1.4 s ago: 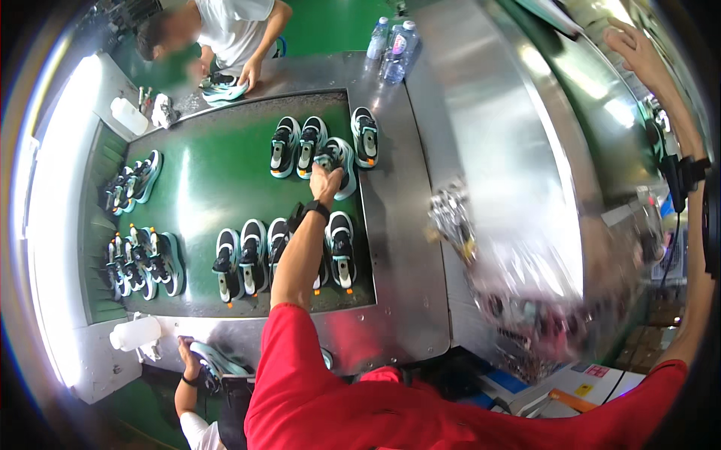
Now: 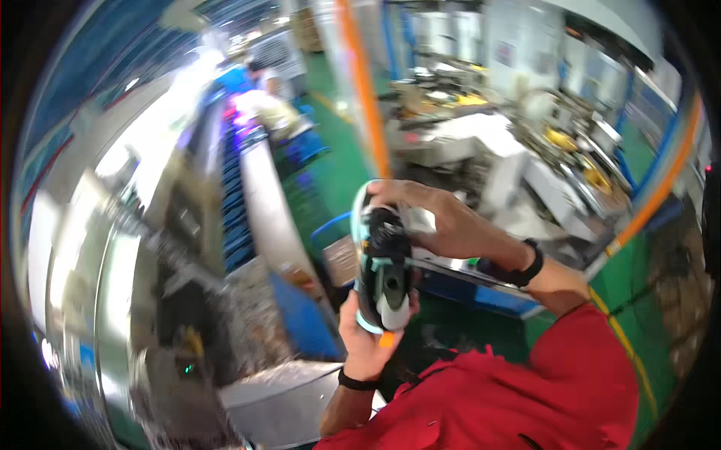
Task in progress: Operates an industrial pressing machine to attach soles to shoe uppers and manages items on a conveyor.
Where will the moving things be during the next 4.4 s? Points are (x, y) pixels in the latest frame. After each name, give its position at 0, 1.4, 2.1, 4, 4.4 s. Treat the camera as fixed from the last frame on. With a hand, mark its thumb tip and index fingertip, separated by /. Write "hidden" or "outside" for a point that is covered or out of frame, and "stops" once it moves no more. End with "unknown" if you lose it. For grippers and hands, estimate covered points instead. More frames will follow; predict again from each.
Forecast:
black and turquoise sneaker: (382, 259) (554, 152) (528, 157) hidden hidden
black and turquoise sneaker: hidden (524, 180) (417, 281) outside outside
black and turquoise sneaker: hidden hidden hidden (98, 336) (340, 220)
left hand: (347, 289)/(387, 265) (513, 177)/(513, 180) (420, 287)/(413, 286) (291, 413)/(277, 406) (361, 271)/(350, 248)
right hand: (410, 240)/(387, 211) (557, 148)/(566, 148) (493, 217)/(492, 214) (107, 317)/(73, 284) (384, 277)/(364, 232)

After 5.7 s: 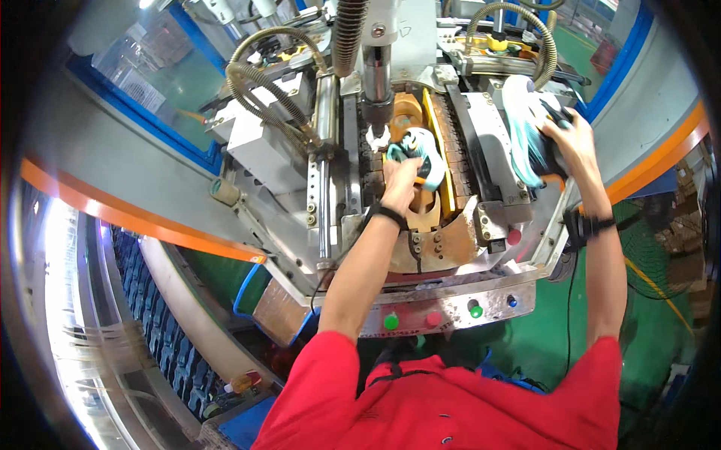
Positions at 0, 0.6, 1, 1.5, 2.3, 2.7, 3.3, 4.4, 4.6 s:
black and turquoise sneaker: (534, 130) (401, 146) (390, 175) (390, 175) hidden hidden hidden hidden hidden
black and turquoise sneaker: (417, 157) (299, 361) (332, 408) outside outside outside stops
black and turquoise sneaker: hidden hidden hidden hidden hidden outside hidden (478, 266) (533, 220)
black and turquoise sneaker: hidden hidden hidden hidden hidden hidden hidden (442, 176) (412, 157)
left hand: (422, 159)/(420, 160) (314, 392)/(299, 373) (348, 415)/(343, 406) outside outside outside outside (432, 271)/(413, 239) (420, 177)/(391, 171)
right hand: (547, 125)/(557, 112) (400, 130)/(412, 119) (368, 307)/(362, 303) (269, 332)/(261, 328) unknown

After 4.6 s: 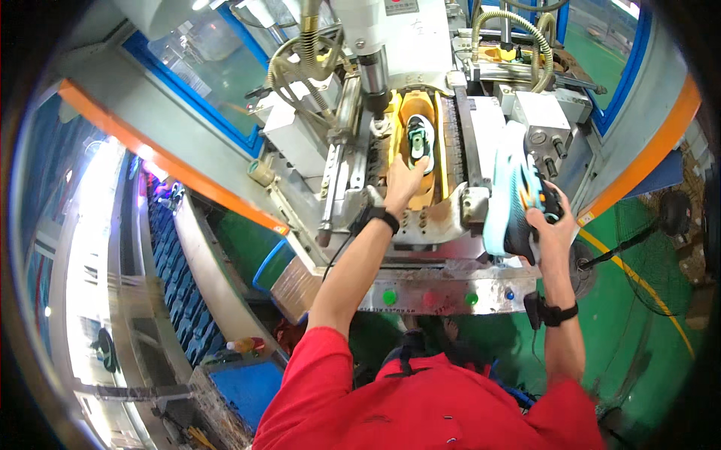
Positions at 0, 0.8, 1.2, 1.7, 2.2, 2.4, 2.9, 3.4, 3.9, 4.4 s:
black and turquoise sneaker: (518, 193) (423, 137) (417, 139) (410, 151) hidden hidden hidden hidden hidden hidden
black and turquoise sneaker: (419, 143) (343, 218) (269, 325) (316, 408) outside outside outside hidden hidden hidden
black and turquoise sneaker: (106, 350) (106, 350) (106, 350) (106, 350) (106, 350) (106, 350) (125, 391) (142, 446) (203, 431) (429, 229)
left hand: (426, 161)/(403, 158) (340, 250)/(341, 237) (284, 351)/(275, 341) (329, 409)/(329, 405) outside outside outside outside/(301, 449) (202, 439)/(210, 411) (413, 267)/(391, 229)
right hand: (531, 209)/(543, 184) (422, 120)/(437, 116) (418, 134)/(417, 121) (381, 277)/(380, 276) (164, 370)/(158, 367) (130, 390)/(121, 391) (125, 394)/(124, 389) (144, 436)/(123, 434) (192, 402)/(162, 406) (445, 249)/(457, 212)

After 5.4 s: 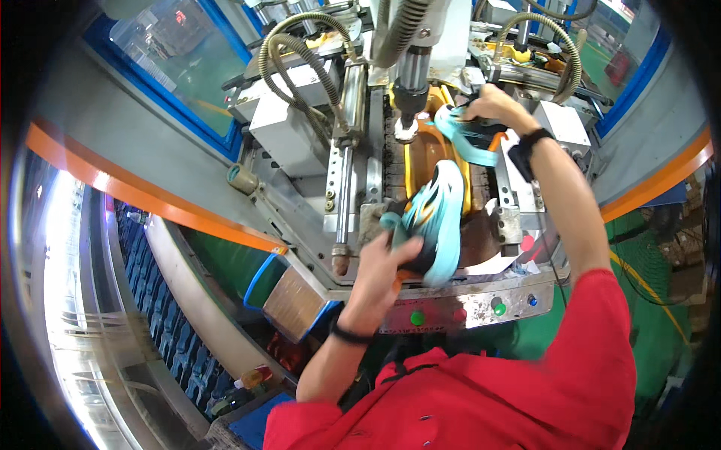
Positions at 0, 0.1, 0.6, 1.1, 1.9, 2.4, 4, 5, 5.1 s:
black and turquoise sneaker: (467, 133) (445, 139) (429, 151) (429, 151) hidden hidden hidden hidden hidden
black and turquoise sneaker: (431, 223) (389, 264) (327, 393) (366, 448) outside outside hidden hidden hidden
black and turquoise sneaker: hidden hidden hidden hidden hidden hidden (557, 225) (442, 138) (438, 139)
black and turquoise sneaker: hidden hidden hidden hidden hidden hidden (491, 155) (316, 314) (310, 326)
left hand: (419, 241)/(417, 229) (380, 296)/(373, 273) (342, 404)/(333, 395) (373, 444)/(371, 440) outside outside (487, 193)/(461, 180) (324, 349)/(310, 324) (317, 360)/(303, 338)
right hand: (468, 118)/(480, 107) (444, 120)/(454, 109) (407, 202)/(402, 191) (391, 280)/(388, 278) unknown

